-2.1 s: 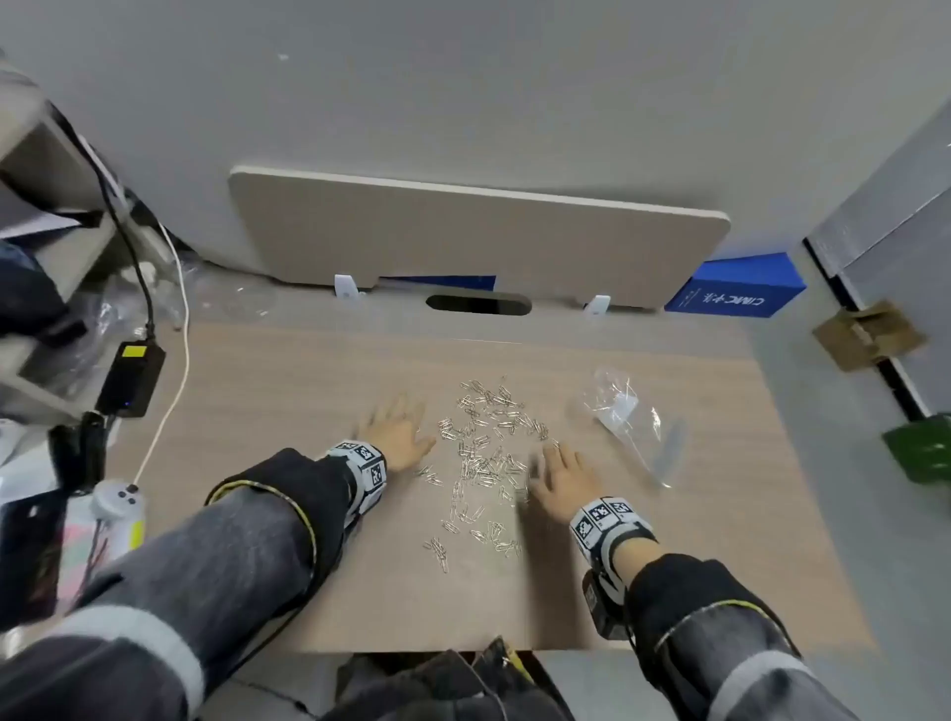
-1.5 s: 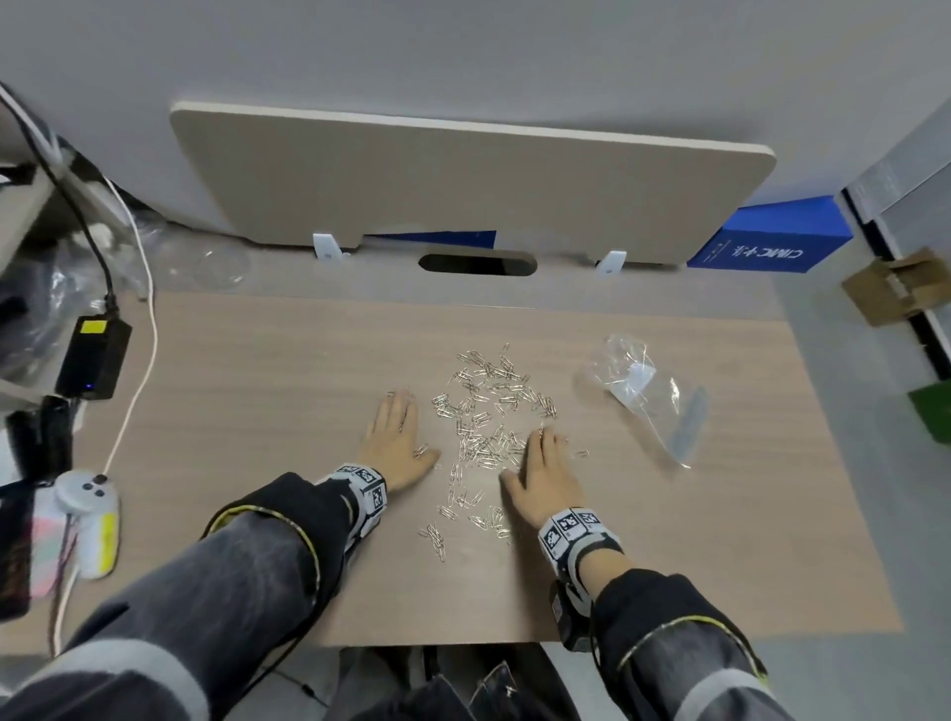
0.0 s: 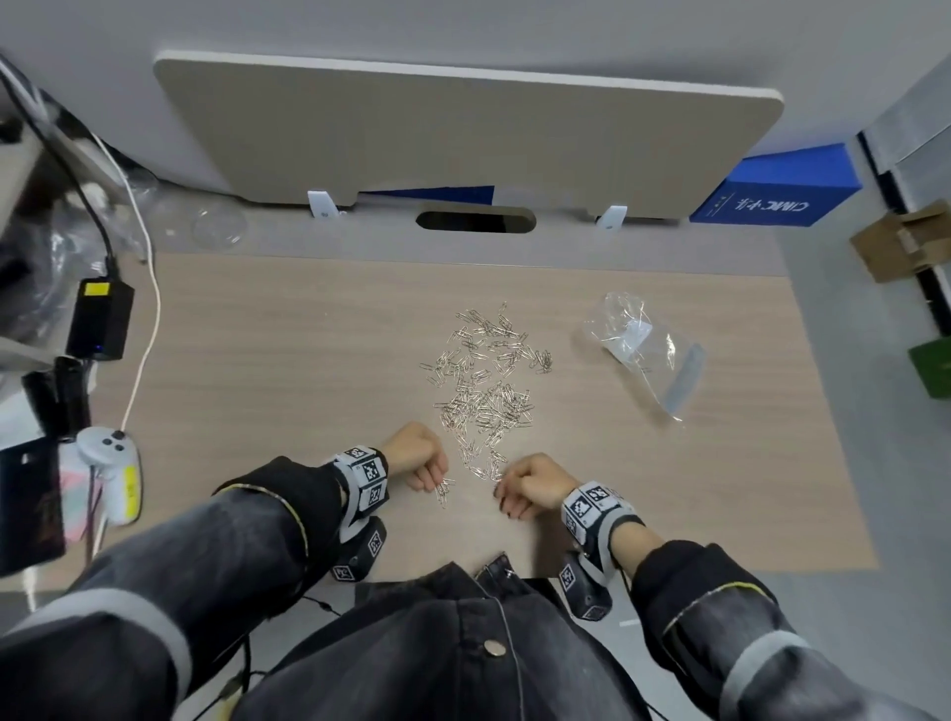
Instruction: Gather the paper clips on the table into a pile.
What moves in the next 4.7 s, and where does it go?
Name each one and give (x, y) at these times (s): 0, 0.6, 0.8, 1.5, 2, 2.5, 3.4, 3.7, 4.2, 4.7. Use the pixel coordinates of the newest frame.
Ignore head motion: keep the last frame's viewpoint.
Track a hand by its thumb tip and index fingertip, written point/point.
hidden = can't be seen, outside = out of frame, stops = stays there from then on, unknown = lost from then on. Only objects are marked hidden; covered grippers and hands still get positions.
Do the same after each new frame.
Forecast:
silver paper clips: (486, 387) (488, 381) (485, 381) (485, 374) (497, 351) (486, 348) (494, 393) (479, 383) (480, 382) (489, 388)
left hand: (426, 462)/(443, 472) (442, 428)/(465, 431) (411, 421)/(431, 425) (444, 434)/(456, 444) (436, 357)/(443, 348) (467, 379)/(463, 324) (479, 374)/(475, 328) (454, 381)/(454, 334) (460, 395)/(456, 351) (452, 397)/(459, 395)
right hand: (515, 489)/(498, 499) (510, 474)/(489, 475) (488, 493)/(461, 504) (519, 464)/(497, 477) (561, 373)/(556, 358) (499, 362)/(514, 322) (507, 357)/(522, 324) (501, 392)/(508, 353) (497, 402)/(509, 368) (537, 409)/(525, 400)

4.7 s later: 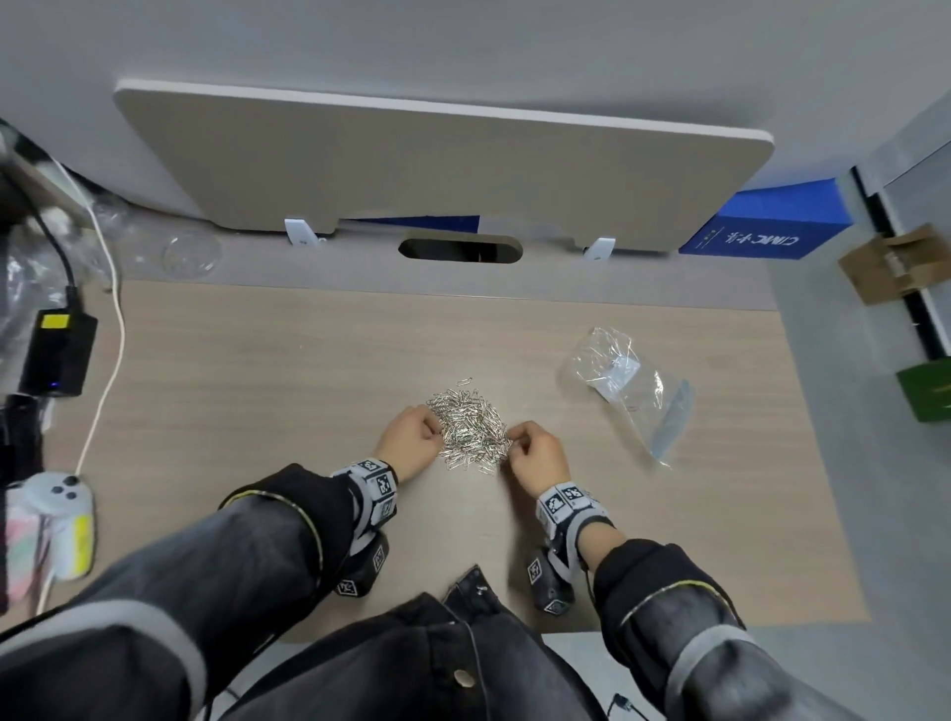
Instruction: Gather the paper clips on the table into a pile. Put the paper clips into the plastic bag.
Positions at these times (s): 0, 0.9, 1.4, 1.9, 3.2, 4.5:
silver paper clips: (470, 428) (486, 440) (486, 440) (486, 440) (446, 426) (445, 424)
clear plastic zip bag: (636, 391) (638, 376) (621, 367) (521, 322) (363, 359) (377, 389)
left hand: (430, 440)/(437, 439) (507, 406)/(513, 417) (550, 370)/(557, 383) (492, 316)/(499, 294) (363, 384)/(350, 383) (388, 407)/(389, 427)
right hand: (519, 452)/(507, 442) (678, 407)/(688, 396) (666, 400)/(676, 384) (502, 362)/(501, 341) (447, 432)/(463, 390) (426, 392)/(430, 387)

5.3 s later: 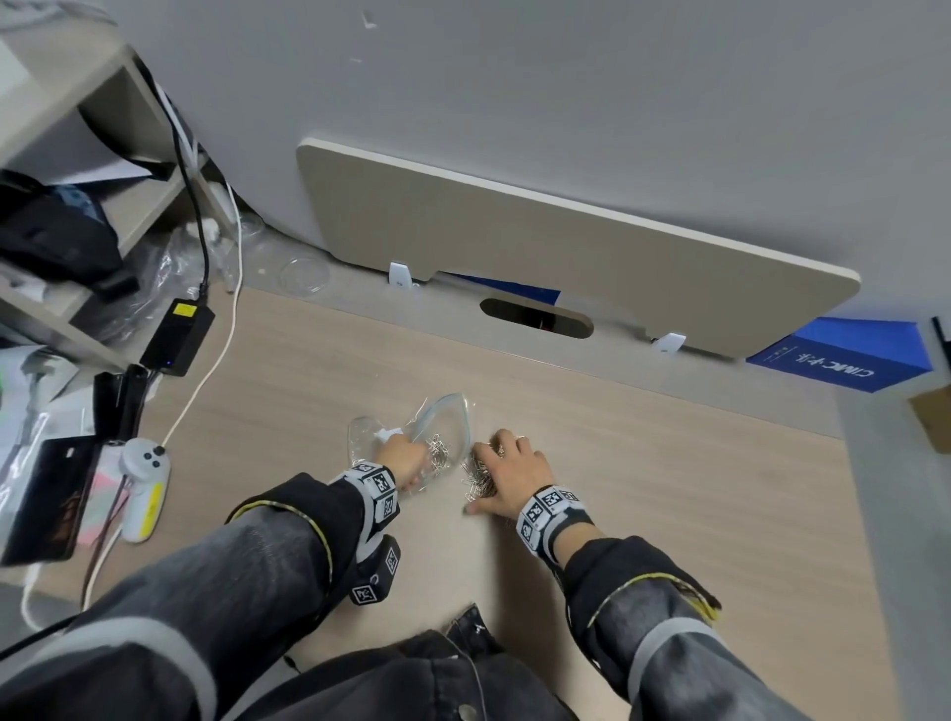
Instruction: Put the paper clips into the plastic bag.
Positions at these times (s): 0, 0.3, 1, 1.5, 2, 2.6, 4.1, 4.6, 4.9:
silver paper clips: (480, 473) (478, 481) (490, 489) (494, 495) (512, 471) (519, 474) (510, 495) stops
clear plastic zip bag: (416, 439) (421, 441) (428, 443) (421, 444) (403, 435) (409, 436) (432, 450) (429, 452) (441, 454)
left hand: (416, 459)/(427, 465) (426, 462)/(433, 475) (435, 462)/(439, 479) (426, 463)/(431, 467) (411, 452)/(412, 437) (419, 451)/(425, 457) (437, 475)/(445, 482) (432, 485)/(438, 485) (442, 493)/(450, 492)
right hand: (469, 513)/(482, 455) (492, 493)/(486, 464) (489, 458)/(491, 451) (514, 444)/(499, 444) (463, 506)/(461, 479) (466, 523)/(462, 510) (509, 475)/(511, 465) (526, 452)/(517, 456) (552, 519)/(556, 524)

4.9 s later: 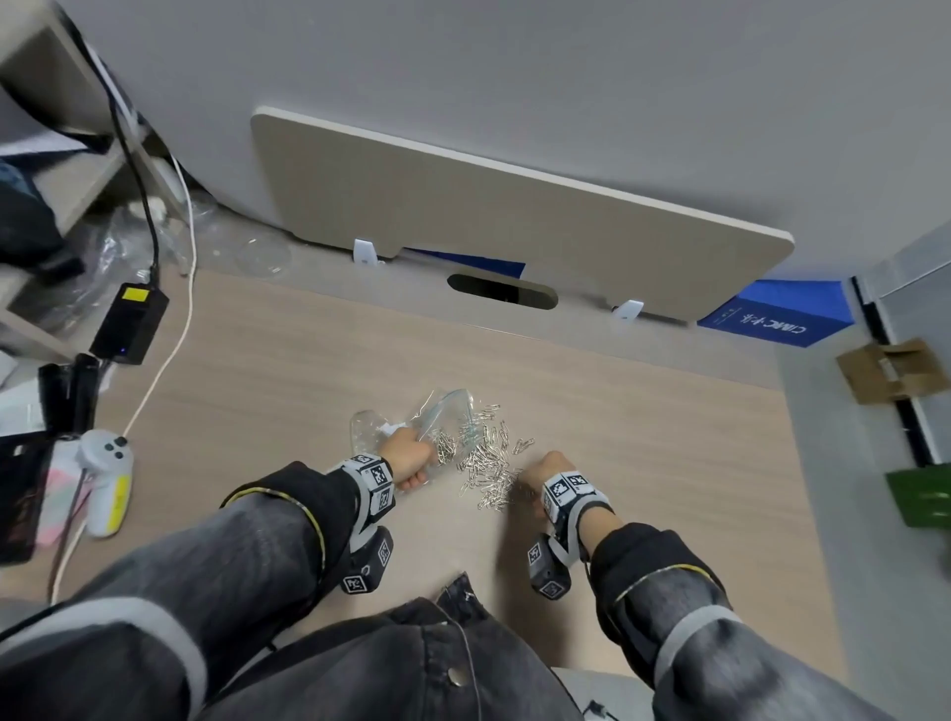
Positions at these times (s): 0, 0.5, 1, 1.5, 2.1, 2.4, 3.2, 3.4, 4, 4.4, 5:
silver paper clips: (490, 458) (489, 456) (470, 444) (482, 435) (478, 450) (481, 450) (478, 449) (485, 448) (499, 424) (474, 461) (479, 459)
clear plastic zip bag: (419, 425) (412, 432) (400, 429) (398, 426) (399, 425) (402, 421) (410, 418) (402, 408) (392, 408) (400, 409) (400, 413)
left hand: (422, 462)/(430, 461) (416, 463)/(417, 455) (405, 457)/(409, 458) (408, 454)/(409, 460) (405, 455)/(414, 455) (410, 455)/(420, 454) (425, 451)/(433, 456) (414, 437)/(425, 432) (402, 434)/(408, 424) (412, 433)/(424, 421) (417, 435)/(420, 422)
right hand: (529, 479)/(532, 483) (510, 523)/(499, 528) (464, 472)/(484, 422) (448, 456)/(465, 439) (467, 436)/(471, 429) (486, 405)/(494, 422) (457, 397)/(445, 405) (489, 386)/(475, 391) (454, 450)/(444, 442) (476, 436)/(462, 421) (505, 447)/(481, 437)

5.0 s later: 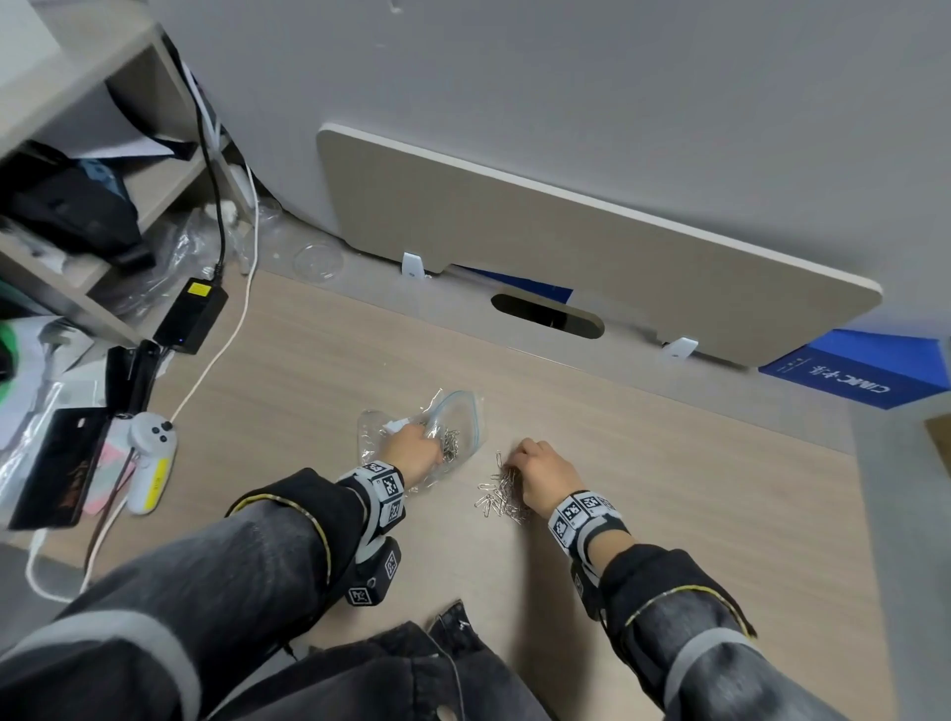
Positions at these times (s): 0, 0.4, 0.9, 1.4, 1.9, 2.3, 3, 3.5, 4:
silver paper clips: (502, 489) (497, 494) (534, 476) (518, 490) (510, 488) (513, 493) (496, 489) (518, 493) (527, 497)
clear plastic zip bag: (426, 431) (424, 436) (430, 439) (440, 445) (439, 445) (440, 447) (438, 452) (446, 452) (453, 457)
left hand: (440, 456)/(445, 443) (432, 456)/(441, 448) (441, 460)/(447, 466) (448, 469)/(457, 473) (449, 469)/(454, 474) (450, 470)/(454, 473) (457, 477)/(460, 481) (458, 475)/(459, 481) (464, 480)/(467, 493)
right hand: (531, 480)/(508, 466) (520, 492)/(505, 482) (519, 550)/(510, 523) (502, 522)/(527, 470) (525, 496)/(525, 482) (532, 493)/(527, 487) (485, 455)/(475, 454) (558, 491)/(553, 479) (559, 516)/(556, 515)

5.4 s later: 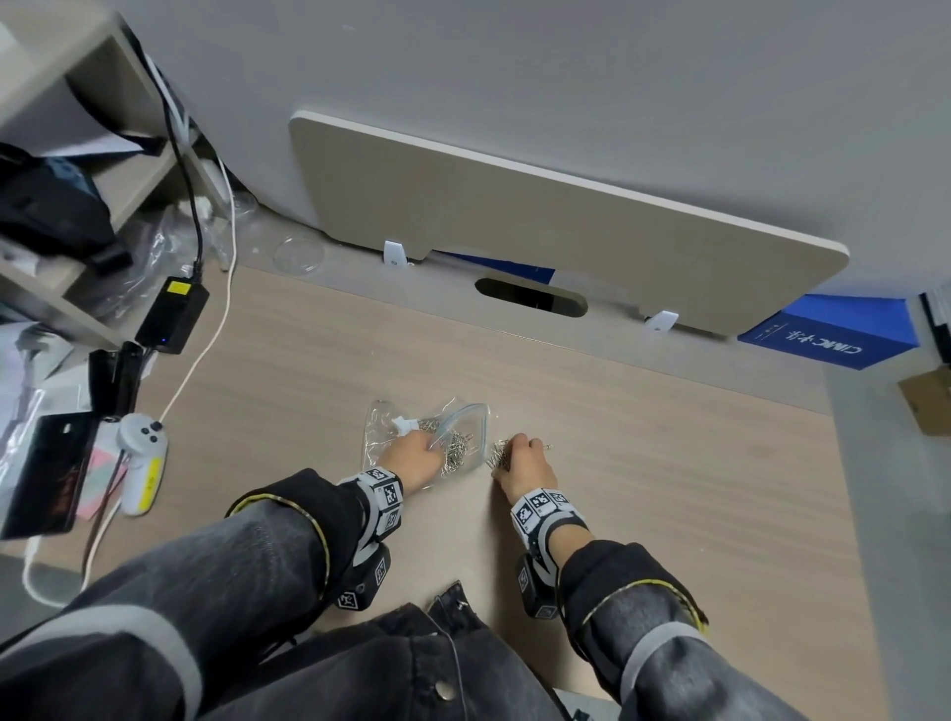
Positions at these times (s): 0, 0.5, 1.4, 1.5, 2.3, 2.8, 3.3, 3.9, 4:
silver paper clips: (499, 456) (501, 463) (470, 445) (504, 471) (485, 448) (478, 455) (506, 468) stops
clear plastic zip bag: (428, 437) (430, 436) (428, 435) (429, 437) (409, 423) (404, 421) (414, 426) stops
left hand: (439, 450)/(441, 468) (436, 452)/(441, 468) (443, 454)/(449, 462) (442, 453)/(446, 461) (415, 439)/(416, 450) (409, 438)/(414, 449) (429, 442)/(435, 441) (437, 447)/(443, 450) (438, 447)/(443, 451)
right hand: (498, 473)/(513, 455) (513, 472)/(510, 469) (487, 429)/(466, 429) (506, 420)/(485, 419) (503, 457)/(480, 457) (494, 467)/(478, 461) (531, 472)/(510, 456) (533, 463)/(516, 446) (525, 462)/(531, 437)

